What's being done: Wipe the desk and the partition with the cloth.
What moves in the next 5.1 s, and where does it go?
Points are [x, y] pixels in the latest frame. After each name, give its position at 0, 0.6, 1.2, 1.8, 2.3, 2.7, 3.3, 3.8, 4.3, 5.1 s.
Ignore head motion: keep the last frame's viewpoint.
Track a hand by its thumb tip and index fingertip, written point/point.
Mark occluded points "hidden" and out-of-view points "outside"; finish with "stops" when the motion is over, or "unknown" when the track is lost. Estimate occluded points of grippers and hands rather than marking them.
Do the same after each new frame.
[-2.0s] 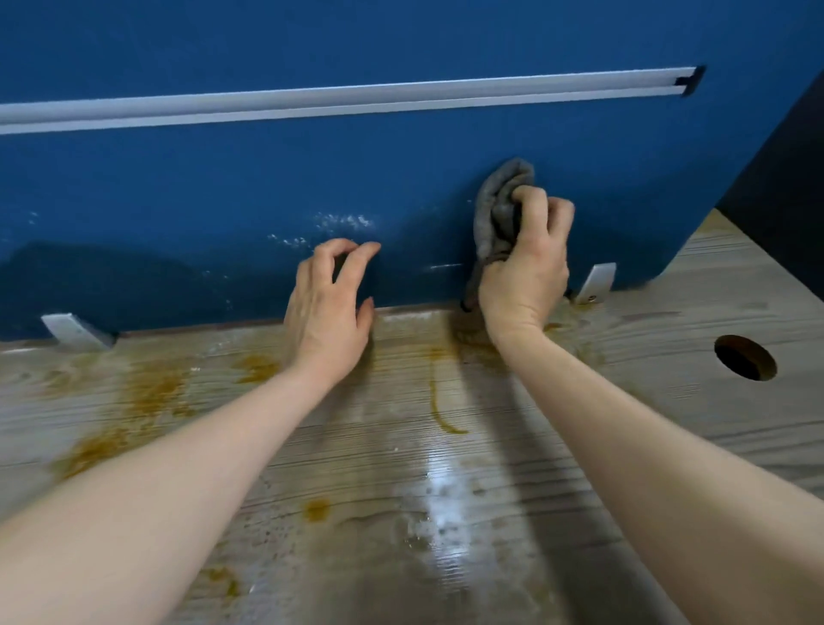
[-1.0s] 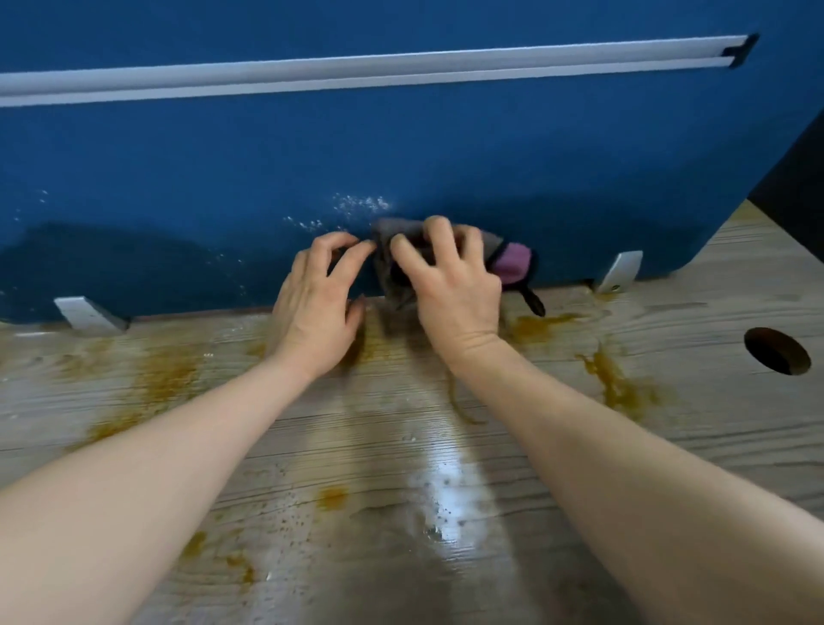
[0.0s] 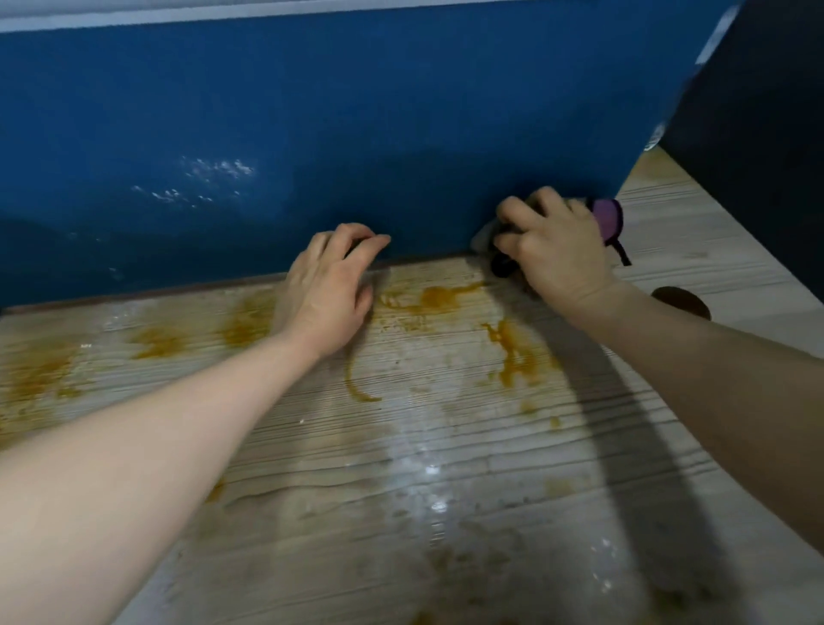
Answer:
gray and purple cloth: [547, 236] [602, 234] [529, 210] [247, 190] [73, 233] [259, 217] [281, 249] [259, 242] [115, 261] outside
left hand: [366, 279]/[381, 228] [372, 280]/[390, 225] [304, 275]/[323, 221] [82, 276]/[85, 212] [30, 298]/[32, 225] [39, 297]/[41, 239] [100, 311]/[110, 254] outside outside outside
right hand: [512, 245]/[512, 246] [561, 238]/[560, 239] [568, 197]/[568, 166] [275, 180]/[270, 142] [110, 242]/[64, 201] [278, 257]/[275, 194] [300, 266]/[293, 224] [270, 265]/[290, 214] [150, 255]/[112, 242] outside

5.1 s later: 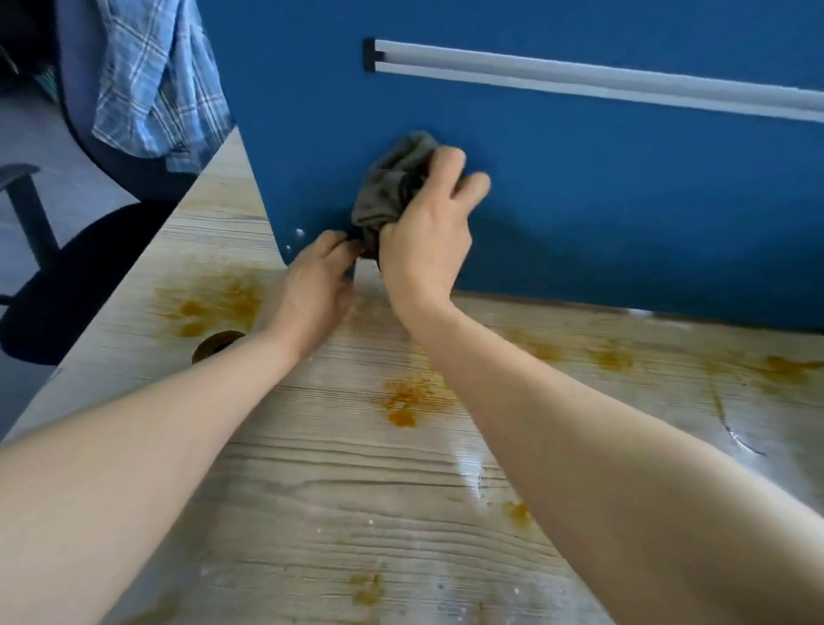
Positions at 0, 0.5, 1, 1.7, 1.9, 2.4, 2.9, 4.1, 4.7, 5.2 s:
gray and purple cloth: [393, 187] [312, 194] [311, 225] [334, 244] [332, 255] [381, 256] [346, 254] [463, 278] [390, 263] [439, 264]
left hand: [346, 277]/[357, 241] [288, 246]/[269, 194] [284, 264]/[271, 203] [254, 278]/[268, 232] [254, 278]/[265, 228] [271, 282]/[274, 231] [262, 286]/[278, 237] [314, 299]/[305, 260] [302, 300]/[301, 260] [340, 296]/[338, 253]
right hand: [417, 216]/[428, 169] [347, 209]/[335, 155] [338, 230]/[321, 196] [300, 250]/[295, 238] [303, 283]/[316, 287] [349, 277]/[347, 273] [314, 251]/[318, 253] [446, 298]/[430, 289] [377, 249]/[372, 244] [421, 269]/[410, 249]

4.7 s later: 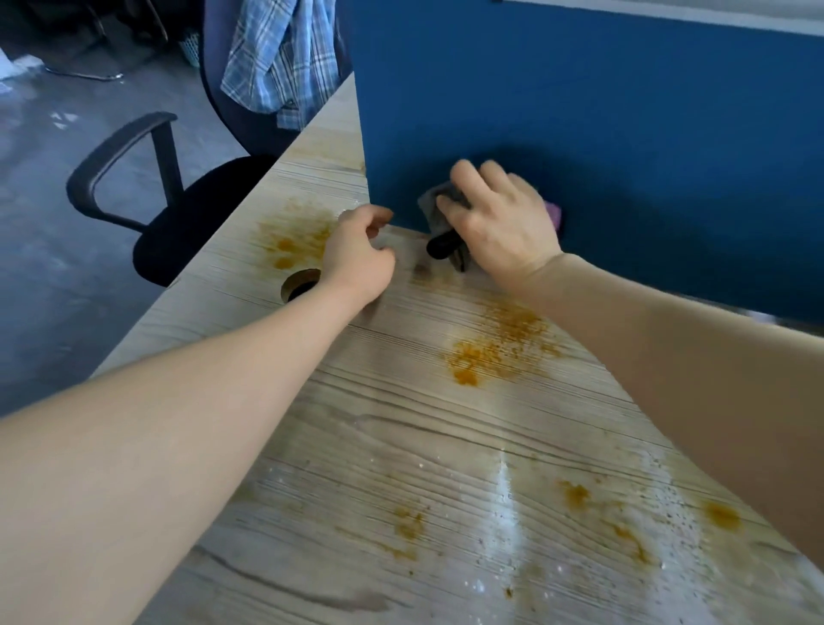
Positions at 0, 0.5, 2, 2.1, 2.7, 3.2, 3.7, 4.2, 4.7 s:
gray and purple cloth: [476, 222] [529, 228] [545, 190] [541, 218] [762, 294] outside outside outside outside
left hand: [383, 248]/[388, 209] [420, 249]/[425, 207] [435, 244]/[455, 209] [440, 242]/[457, 210] [608, 282]/[641, 254] [812, 338]/outside outside outside outside
right hand: [466, 205]/[461, 200] [507, 232]/[500, 210] [516, 175]/[510, 168] [512, 224]/[502, 220] [729, 308]/[700, 312] outside outside outside outside

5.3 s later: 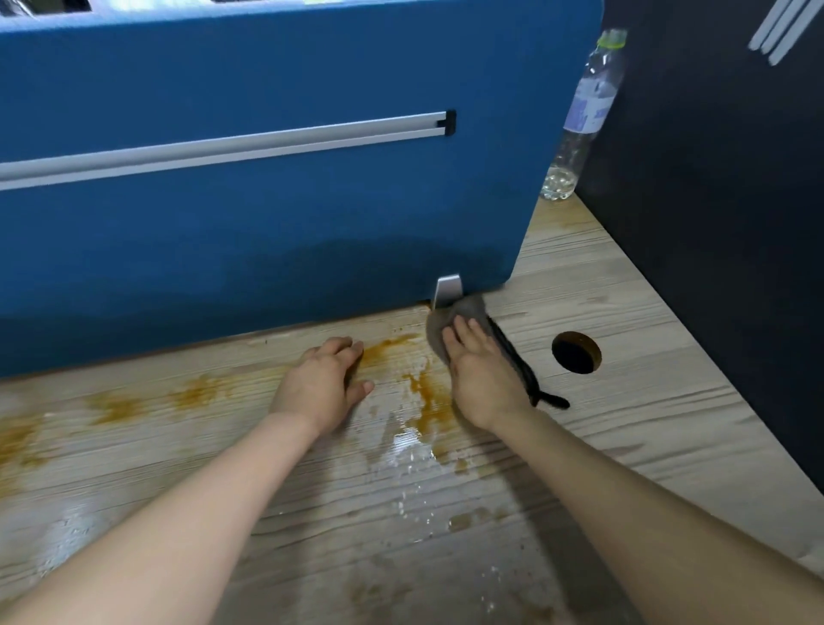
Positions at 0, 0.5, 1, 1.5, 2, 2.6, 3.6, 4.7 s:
gray and purple cloth: [472, 338] [494, 325] [493, 320] [490, 320] [452, 337] [429, 336] [401, 340] [378, 345]
left hand: [374, 377]/[363, 337] [374, 373]/[363, 333] [374, 373]/[364, 332] [374, 373]/[364, 330] [375, 372]/[364, 331] [375, 372]/[363, 331] [281, 386]/[271, 348] [282, 385]/[274, 345]
right hand: [460, 360]/[452, 311] [490, 338]/[471, 304] [482, 322]/[475, 286] [489, 315]/[479, 302] [433, 339]/[430, 315] [421, 357]/[399, 317] [372, 353]/[376, 310] [356, 354]/[357, 313]

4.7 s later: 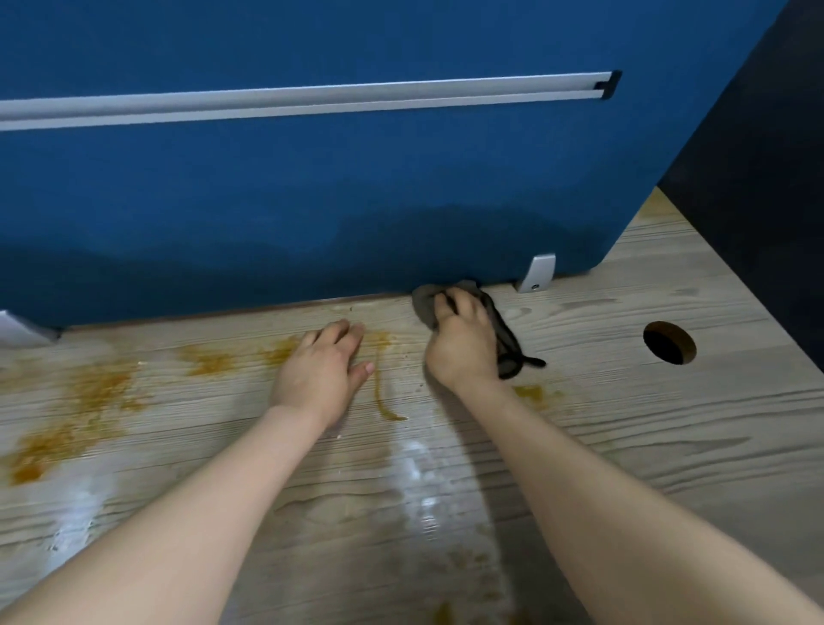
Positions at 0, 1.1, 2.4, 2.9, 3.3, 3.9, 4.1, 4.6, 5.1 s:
gray and purple cloth: [463, 320] [475, 308] [429, 306] [389, 311] [340, 315] [338, 322] [426, 324] [452, 316] [315, 312]
left hand: [374, 352]/[362, 312] [372, 352]/[360, 314] [466, 322]/[469, 309] [428, 312]/[427, 296] [371, 317]/[363, 299] [377, 317]/[371, 301] [467, 332]/[468, 315] [452, 326]/[466, 299] [312, 325]/[319, 308]
right hand: [442, 327]/[442, 287] [504, 317]/[477, 281] [519, 322]/[503, 304] [517, 321]/[503, 300] [518, 321]/[505, 300] [517, 320]/[504, 302] [518, 321]/[503, 303] [519, 322]/[504, 304] [404, 343]/[394, 336]

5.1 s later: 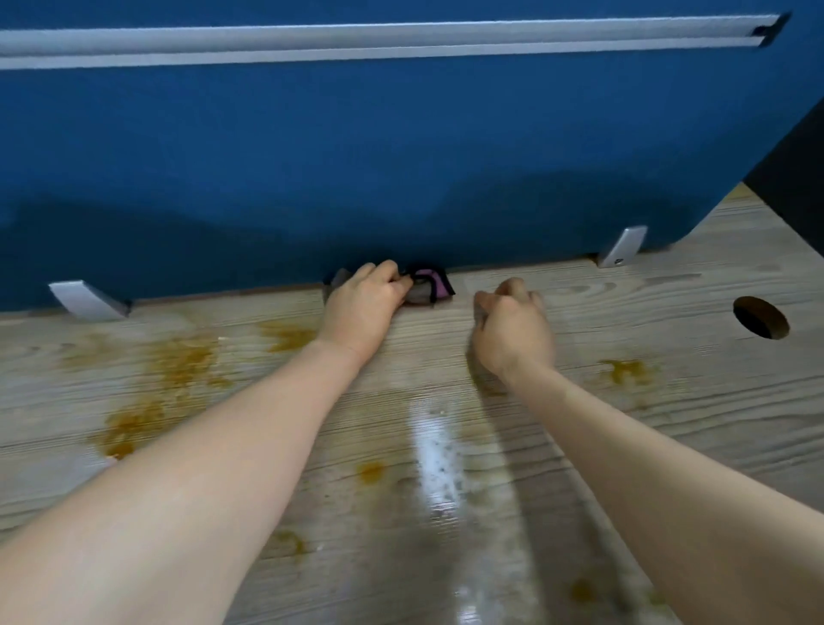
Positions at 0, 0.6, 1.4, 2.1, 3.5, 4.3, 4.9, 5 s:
gray and purple cloth: [397, 286] [378, 289] [285, 298] [254, 303] [203, 311] [133, 329] [137, 328] [140, 318]
left hand: [395, 299]/[400, 282] [384, 292]/[389, 277] [288, 306]/[293, 296] [269, 306]/[275, 297] [215, 313]/[223, 301] [129, 330]/[131, 320] [139, 331]/[136, 326] [129, 317]/[130, 319]
right hand: [495, 318]/[480, 312] [486, 316]/[480, 288] [484, 317]/[481, 289] [408, 313]/[443, 288] [406, 315]/[443, 290] [256, 344]/[281, 301] stops

